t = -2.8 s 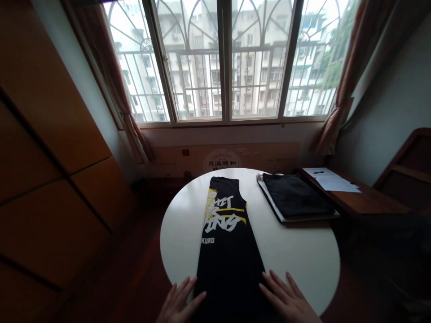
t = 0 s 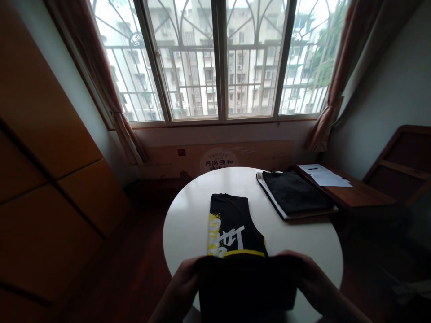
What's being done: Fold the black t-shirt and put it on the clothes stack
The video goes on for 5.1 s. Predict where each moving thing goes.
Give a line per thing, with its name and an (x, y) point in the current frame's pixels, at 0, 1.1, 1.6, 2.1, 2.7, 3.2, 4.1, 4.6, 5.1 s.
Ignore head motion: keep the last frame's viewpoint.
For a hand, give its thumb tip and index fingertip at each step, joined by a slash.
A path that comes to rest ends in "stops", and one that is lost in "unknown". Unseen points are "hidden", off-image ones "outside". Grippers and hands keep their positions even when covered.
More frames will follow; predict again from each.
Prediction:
black printed t-shirt: (241, 260) (234, 230) (232, 224) (233, 226) (232, 224) (232, 225) (315, 188) (302, 149) (294, 149)
left hand: (208, 267)/(216, 267) (215, 197)/(214, 193) (226, 272)/(230, 241) (210, 256)/(225, 248) (206, 255)/(222, 247) (213, 244)/(220, 242) (294, 148)/(290, 152) (294, 131)/(289, 133) (283, 144)/(282, 145)

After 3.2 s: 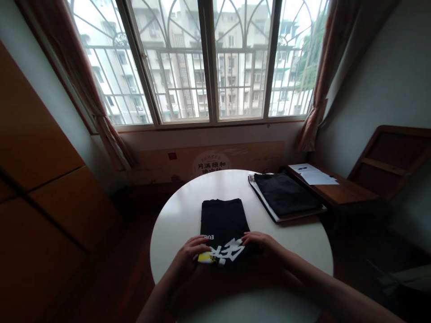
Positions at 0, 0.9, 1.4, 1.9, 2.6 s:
black printed t-shirt: (224, 233) (305, 192) (291, 151) (284, 151) (285, 192)
left hand: (204, 256)/(212, 253) (282, 154)/(278, 157) (282, 135)/(278, 137) (273, 147)/(272, 148) (284, 213)/(288, 208)
right hand: (251, 255)/(244, 248) (336, 150)/(329, 147) (310, 130)/(307, 127) unknown

